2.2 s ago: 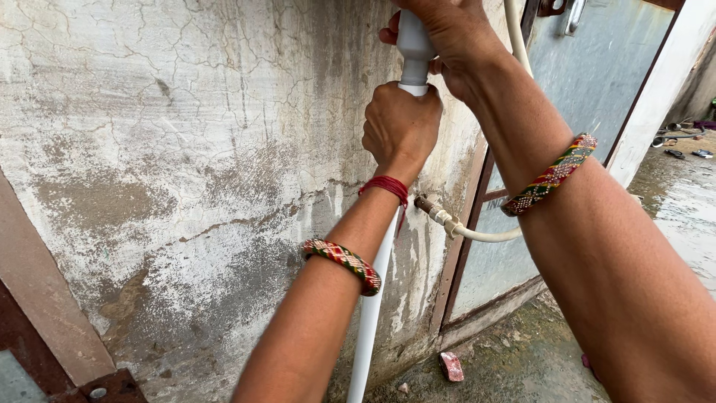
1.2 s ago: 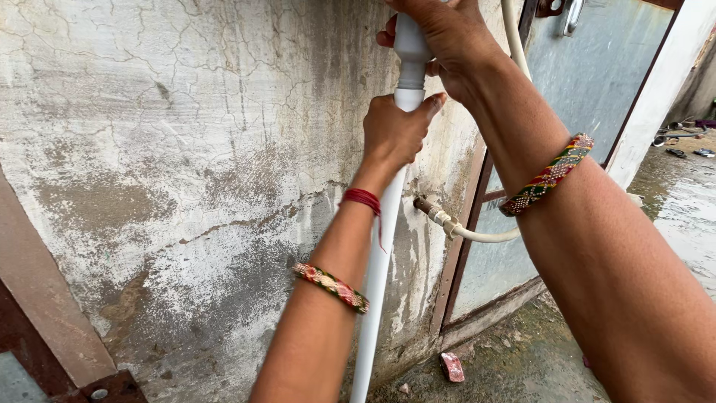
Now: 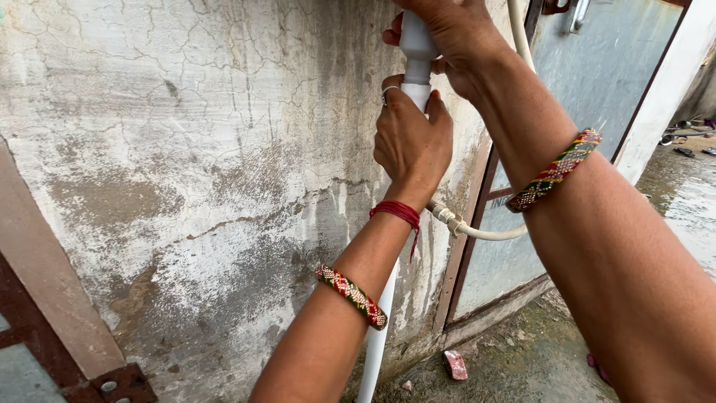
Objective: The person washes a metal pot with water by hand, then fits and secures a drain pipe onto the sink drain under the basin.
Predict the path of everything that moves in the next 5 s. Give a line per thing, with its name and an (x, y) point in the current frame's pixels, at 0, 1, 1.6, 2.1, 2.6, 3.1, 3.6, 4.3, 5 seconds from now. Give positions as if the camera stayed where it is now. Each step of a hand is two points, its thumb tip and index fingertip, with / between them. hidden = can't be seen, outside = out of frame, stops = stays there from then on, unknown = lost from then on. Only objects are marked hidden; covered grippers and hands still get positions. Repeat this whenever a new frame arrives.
white drain pipe with grey connector: (389, 285) (391, 224) (390, 224) (390, 215) (374, 317) (391, 209) (389, 172) (390, 207) (384, 252)
left hand: (437, 95)/(408, 89) (450, 96)/(432, 111) (442, 104)/(430, 113) (452, 105)/(435, 111) (443, 77)/(426, 101) (455, 93)/(440, 97) (446, 82)/(412, 81) (453, 98)/(442, 98) (434, 102)/(423, 117)
right hand: outside/(404, 4) outside/(406, 7) outside/(401, 11) (390, 0)/(398, 9) outside/(401, 13) outside/(402, 11) outside/(400, 12) (393, 0)/(400, 18) outside/(397, 21)

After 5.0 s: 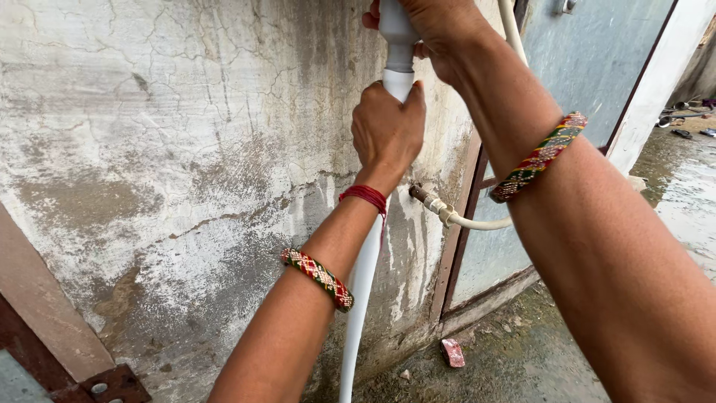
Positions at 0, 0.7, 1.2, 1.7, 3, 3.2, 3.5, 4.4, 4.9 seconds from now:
white drain pipe with grey connector: (371, 246) (379, 207) (372, 262) (373, 208) (381, 226) (377, 215) (369, 204) (373, 256) (380, 237)
left hand: (419, 89)/(409, 105) (430, 97)/(418, 105) (413, 86)/(387, 81) (414, 102)/(410, 107) (426, 88)/(397, 101) (429, 82)/(393, 99) (430, 90)/(405, 106) (411, 81)/(384, 78) (418, 76)/(387, 63)
right hand: outside/(376, 2) outside outside/(376, 1) outside outside outside outside outside outside/(378, 11)

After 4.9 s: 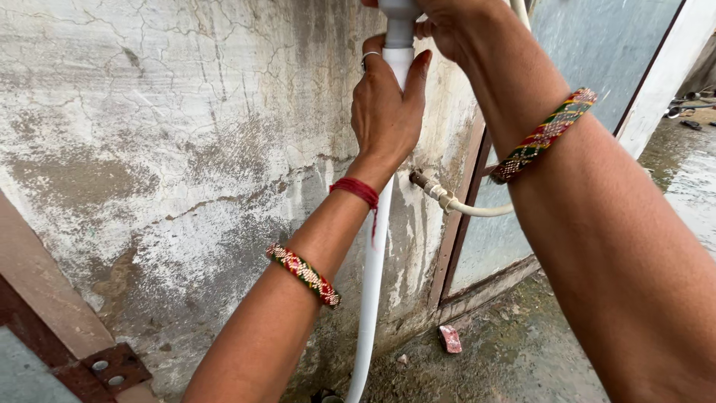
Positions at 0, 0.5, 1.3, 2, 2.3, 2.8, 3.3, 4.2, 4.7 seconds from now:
white drain pipe with grey connector: (380, 224) (380, 217) (370, 200) (373, 250) (376, 236) (371, 194) (377, 195) (373, 234) (375, 192)
left hand: (424, 57)/(392, 43) (420, 64)/(389, 46) (434, 66)/(408, 100) (432, 61)/(388, 44) (436, 41)/(407, 73) (431, 62)/(430, 76) (438, 64)/(428, 77) (432, 63)/(405, 84) (431, 57)/(411, 89)

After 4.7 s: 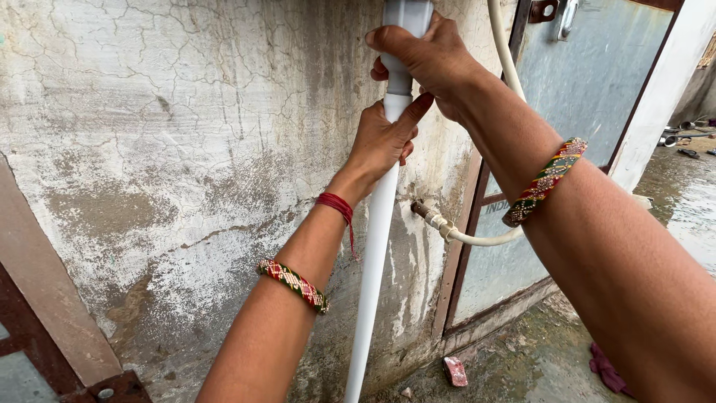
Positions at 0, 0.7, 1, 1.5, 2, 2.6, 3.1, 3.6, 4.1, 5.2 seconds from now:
white drain pipe with grey connector: (380, 218) (372, 280) (374, 258) (379, 227) (378, 216) (380, 216) (381, 217) (380, 220) (374, 266) (377, 265)
left hand: (429, 100)/(411, 126) (415, 106)/(392, 111) (417, 100)/(396, 109) (418, 98)/(406, 119) (415, 94)/(411, 122) (412, 91)/(417, 118) (422, 114)/(413, 123) (422, 112)/(409, 120) (424, 106)/(400, 112) (422, 112)/(384, 97)
right hand: (372, 41)/(388, 33) (369, 41)/(384, 48) (368, 44)/(385, 51) (371, 43)/(384, 48) (373, 44)/(389, 41) (379, 45)/(390, 48) (387, 41)/(398, 40) (394, 50)/(410, 36) (389, 38)/(420, 25) (390, 35)/(408, 19)

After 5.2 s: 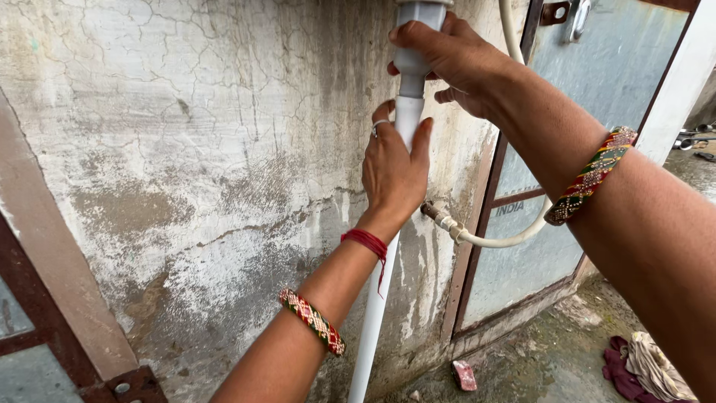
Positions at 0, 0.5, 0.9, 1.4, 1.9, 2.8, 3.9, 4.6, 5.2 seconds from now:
white drain pipe with grey connector: (384, 269) (382, 260) (386, 227) (379, 274) (386, 239) (379, 280) (380, 250) (385, 221) (386, 217)
left hand: (427, 118)/(390, 103) (420, 106)/(410, 116) (414, 102)/(419, 131) (425, 106)/(402, 103) (422, 105)/(415, 131) (419, 118)/(403, 106) (408, 104)/(389, 107) (439, 99)/(418, 127) (436, 109)/(419, 123)
right hand: (396, 43)/(414, 27) (393, 45)/(407, 28) (393, 46)/(409, 28) (393, 47)/(407, 34) (392, 48)/(400, 46) (398, 51)/(406, 46) (391, 45)/(401, 38) (390, 48)/(400, 42) (393, 52)/(402, 47)

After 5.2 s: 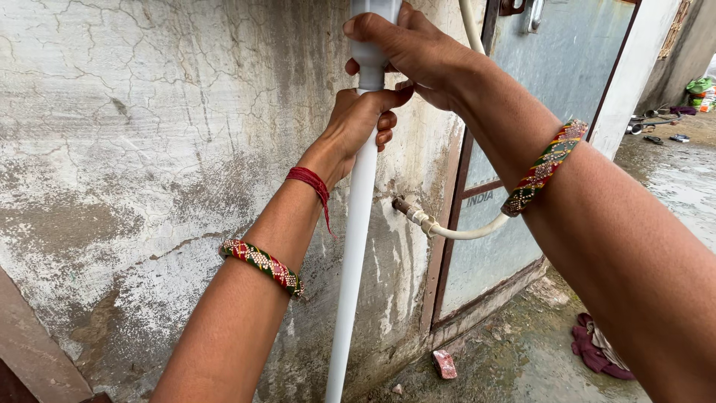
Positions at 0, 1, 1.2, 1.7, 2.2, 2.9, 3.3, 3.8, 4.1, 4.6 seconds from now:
white drain pipe with grey connector: (359, 213) (358, 228) (357, 222) (356, 216) (354, 244) (358, 223) (359, 215) (356, 225) (350, 267) (357, 227)
left hand: (405, 97)/(388, 113) (380, 93)/(384, 109) (375, 90)/(385, 114) (367, 85)/(385, 116) (390, 103)/(366, 90) (397, 93)/(382, 102) (400, 99)/(389, 114) (387, 99)/(363, 88) (391, 100)/(372, 106) (395, 88)/(385, 110)
right hand: (355, 36)/(365, 32) (355, 26)/(363, 19) (354, 30)/(364, 29) (356, 30)/(362, 35) (352, 29)/(360, 30) (353, 31)/(364, 19) (353, 32)/(359, 30) (351, 32)/(366, 25) (353, 32)/(370, 13) (350, 31)/(360, 23)

